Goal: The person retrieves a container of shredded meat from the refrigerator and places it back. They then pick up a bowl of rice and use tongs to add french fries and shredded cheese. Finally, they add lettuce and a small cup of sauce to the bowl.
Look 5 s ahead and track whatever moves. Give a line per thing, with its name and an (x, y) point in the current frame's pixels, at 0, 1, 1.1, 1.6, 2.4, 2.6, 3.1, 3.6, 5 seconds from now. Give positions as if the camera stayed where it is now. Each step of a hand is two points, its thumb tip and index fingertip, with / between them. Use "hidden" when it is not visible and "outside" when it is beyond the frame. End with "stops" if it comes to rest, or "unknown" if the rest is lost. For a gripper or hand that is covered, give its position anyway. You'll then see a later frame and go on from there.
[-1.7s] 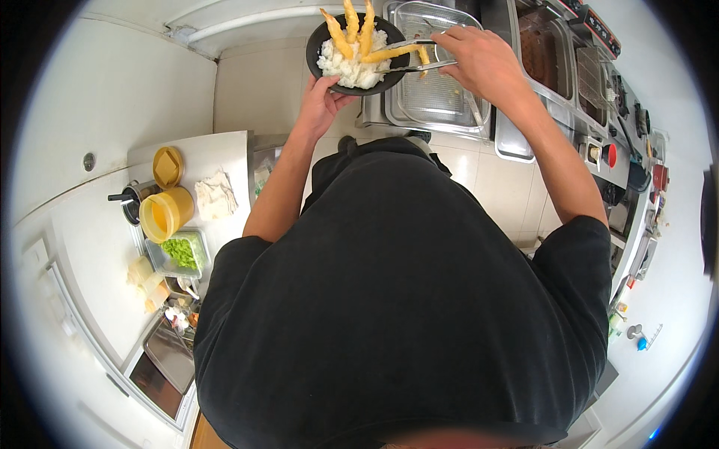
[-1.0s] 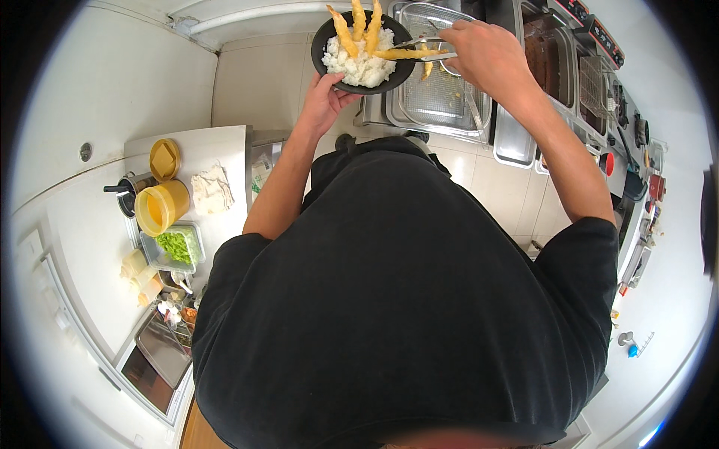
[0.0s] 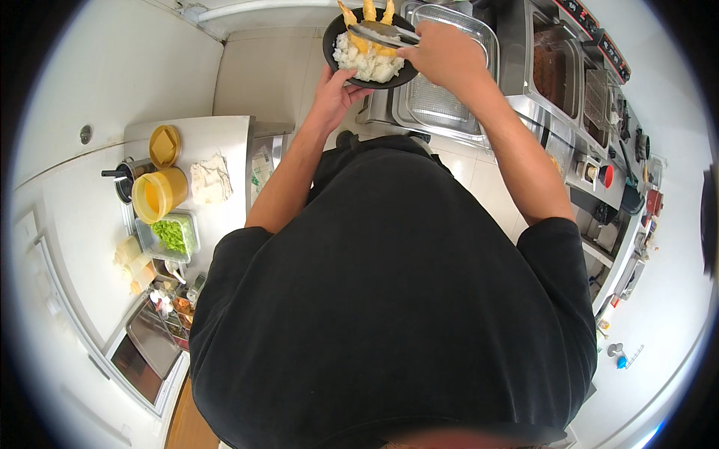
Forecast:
black bowl of rice with tempura: (372, 49) (373, 49) (373, 48) (350, 57) (359, 59) (367, 60) (368, 61) (353, 72) (332, 68)
long metal tongs: (391, 36) (407, 33) (441, 17) (472, 62) (475, 38) (445, 36) (411, 43) (477, 42) (480, 93)
tempura shrimp: (386, 51) (397, 50) (407, 48) (386, 54) (395, 67) (402, 69) (404, 71) (387, 86) (369, 64)
tempura shrimp: (439, 64) (439, 64) (439, 64) (439, 64) (430, 41) (412, 49) (398, 55) (390, 68) (355, 50)
left hand: (352, 69)/(350, 57) (353, 69)/(351, 55) (350, 68)/(349, 55) (327, 77)/(334, 66) (328, 72)/(338, 67) (336, 73)/(341, 66) (339, 73)/(344, 65) (315, 79)/(331, 73) (308, 93)/(316, 80)
right hand: (402, 50)/(422, 38) (411, 51)/(433, 41) (445, 32)/(465, 26) (478, 69)/(492, 65) (487, 45)/(487, 30) (462, 37)/(470, 36) (432, 48)/(428, 35) (494, 55)/(513, 54) (519, 31)/(513, 34)

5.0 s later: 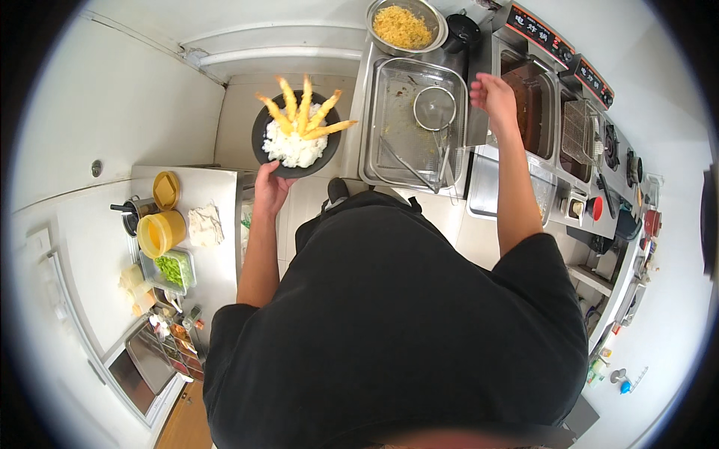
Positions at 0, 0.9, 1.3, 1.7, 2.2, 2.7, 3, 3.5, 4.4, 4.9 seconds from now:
black bowl of rice with tempura: (297, 135) (306, 134) (315, 128) (318, 136) (311, 137) (306, 134) (306, 130) (311, 122) (337, 54) (327, 55)
tempura shrimp: (329, 129) (336, 126) (346, 124) (352, 132) (343, 130) (338, 128) (338, 125) (342, 118) (365, 57) (357, 58)
tempura shrimp: (321, 112) (324, 111) (340, 105) (345, 113) (336, 114) (333, 110) (332, 107) (340, 100) (362, 47) (353, 47)
round mesh skimmer: (435, 109) (415, 106) (421, 67) (406, 7) (421, 9) (408, 23) (402, 16) (402, 21) (403, 29) (399, 29)
left hand: (275, 161)/(285, 146) (285, 162)/(294, 146) (292, 155)/(303, 139) (294, 162)/(306, 147) (290, 163)/(301, 149) (287, 159)/(297, 144) (285, 157)/(294, 142) (288, 143)/(301, 131) (317, 67)/(323, 63) (304, 69)/(314, 66)
right hand: (477, 76)/(474, 79) (434, 179)/(444, 181) (463, 150)/(468, 146) (448, 42)/(450, 38) (465, 45)/(467, 43) (441, 56)/(443, 64) (451, 36)/(452, 36) (443, 46)/(447, 50) (456, 55)/(453, 52) (453, 58)/(448, 57)

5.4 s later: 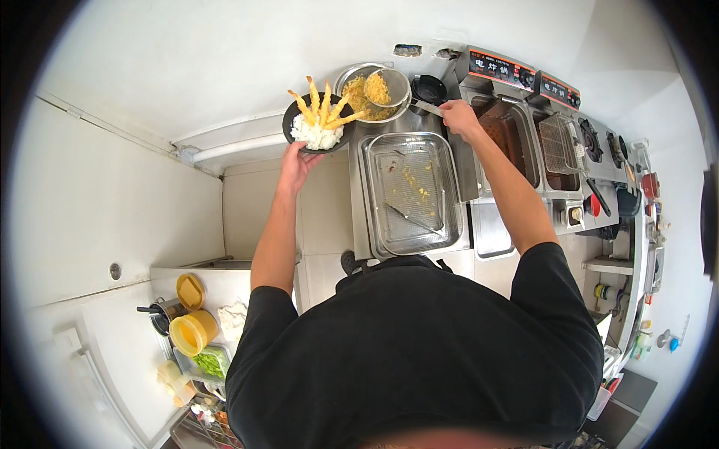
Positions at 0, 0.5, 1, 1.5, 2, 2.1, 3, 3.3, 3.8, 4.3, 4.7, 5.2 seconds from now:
black bowl of rice with tempura: (318, 125) (338, 105) (345, 99) (345, 101) (352, 104) (352, 104) (353, 102) (351, 104) (315, 148) (322, 157) (336, 151) (357, 150)
tempura shrimp: (345, 120) (364, 102) (366, 97) (380, 94) (391, 99) (391, 99) (390, 95) (388, 91) (350, 132) (350, 134) (364, 125) (383, 125)
tempura shrimp: (338, 109) (353, 92) (357, 88) hidden hidden hidden hidden hidden (337, 109) (345, 105) (351, 102) (359, 99)
round mesh skimmer: (386, 88) (380, 63) (382, 67) (374, 64) (365, 63) (363, 66) (361, 71) (364, 74) (355, 58) (319, 140) (347, 144) (376, 142)
left hand: (302, 141)/(308, 134) (322, 116)/(326, 115) (333, 109)/(334, 107) (331, 109)/(334, 110) (331, 108)/(339, 112) (332, 108)/(338, 111) (333, 106)/(341, 110) (336, 115)/(343, 112) (306, 158)/(310, 148) (309, 163)/(311, 153) (319, 159)/(321, 149) (329, 160)/(332, 150)
right hand: (445, 114)/(440, 111) (459, 83)/(456, 78) (458, 82)/(450, 76) (456, 77)/(448, 71) (447, 78)/(440, 68) (448, 79)/(440, 69) (458, 95)/(445, 78) (459, 105)/(449, 87) (457, 103)/(452, 91) (432, 137)/(416, 121) (449, 139)/(432, 121) (466, 134)/(451, 116)

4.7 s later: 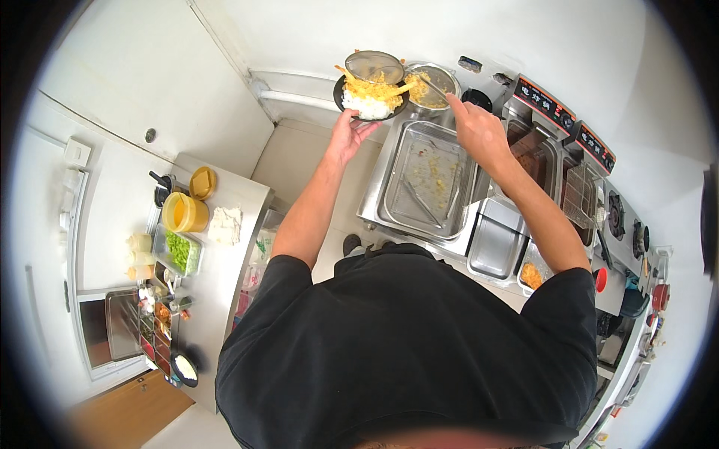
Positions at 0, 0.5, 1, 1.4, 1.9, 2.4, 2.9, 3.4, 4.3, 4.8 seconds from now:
black bowl of rice with tempura: (371, 95) (386, 100) (382, 103) (388, 112) (307, 199) (228, 294) (222, 313) (203, 324) stops
tempura shrimp: (401, 90) (416, 96) (413, 97) (418, 108) (333, 179) (225, 270) (214, 291) (189, 307) stops
tempura shrimp: (401, 79) (413, 80) (408, 83) (412, 91) (317, 168) (216, 275) (206, 296) (186, 317) stops
round mesh skimmer: (374, 67) (392, 66) (387, 78) (434, 28) (433, 90) (410, 104) (410, 104) hidden hidden hidden
left hand: (357, 110)/(364, 108) (365, 112)/(372, 112) (358, 115)/(368, 117) (362, 127)/(372, 127) (302, 226)/(307, 213) (249, 298)/(247, 290) (249, 310)/(244, 304) (236, 315)/(246, 312) (56, 217)/(55, 201) (57, 221)/(53, 208)
right hand: (463, 116)/(452, 96) (478, 116)/(468, 95) (482, 112)/(468, 93) (507, 91)/(504, 80) (454, 109)/(452, 108) (422, 120)/(434, 105) (238, 203)/(236, 195) (188, 261)/(190, 259) (82, 207)/(83, 205) (75, 222)/(62, 210)

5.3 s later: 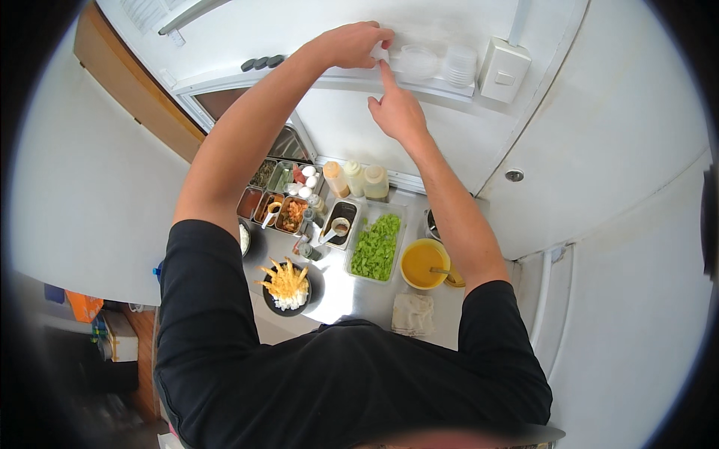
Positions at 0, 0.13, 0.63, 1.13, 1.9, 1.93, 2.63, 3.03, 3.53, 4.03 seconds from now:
small plastic sauce cup: (380, 53) (380, 51) (375, 53) (244, 271) (263, 299) (262, 298) (290, 275) (330, 224) (349, 199) (345, 198)
white plastic sauce ladle: (339, 228) (339, 228) (339, 228) (339, 228) (353, 217) (352, 218) (349, 233) (344, 214) (328, 203) (320, 197)
left hand: (368, 62)/(383, 47) (372, 62)/(385, 43) (358, 43)/(371, 16) (231, 273)/(225, 263) (245, 308)/(239, 300) (244, 307)/(237, 298) (276, 285)/(270, 264) (319, 237)/(310, 214) (336, 218)/(320, 189) (333, 213)/(314, 184)
right hand: (373, 102)/(386, 64) (372, 102)/(386, 64) (374, 106)/(383, 76) (331, 244)/(331, 254) (363, 225)/(372, 225) (363, 226)/(371, 224) (372, 233)/(373, 236) (374, 221)/(375, 224) (352, 218)/(355, 213) (351, 213)/(354, 209)

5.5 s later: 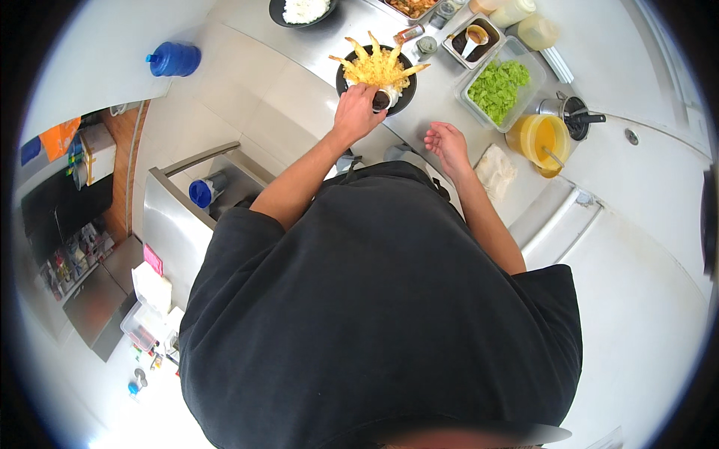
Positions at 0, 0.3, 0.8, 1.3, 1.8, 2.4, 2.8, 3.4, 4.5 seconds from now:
small plastic sauce cup: (380, 101) (377, 102) (356, 86) (431, 110) stops
small metal tongs: hidden hidden hidden hidden hidden hidden (562, 118) (586, 126) (519, 94)
left hand: (382, 111)/(377, 89) (378, 114)/(373, 91) (362, 99)/(354, 76) (428, 118)/(431, 98) (428, 122)/(430, 102) (283, 209)/(277, 207) (287, 191)/(287, 186) (287, 172)/(285, 167) (294, 172)/(295, 168)
right hand: (434, 124)/(431, 125) (431, 129)/(427, 130) (433, 133)/(428, 133) (513, 162)/(512, 159) (512, 68)/(514, 66) (539, 50)/(542, 49) (560, 118)/(563, 123) (595, 123)/(599, 137) (534, 86)/(534, 87)

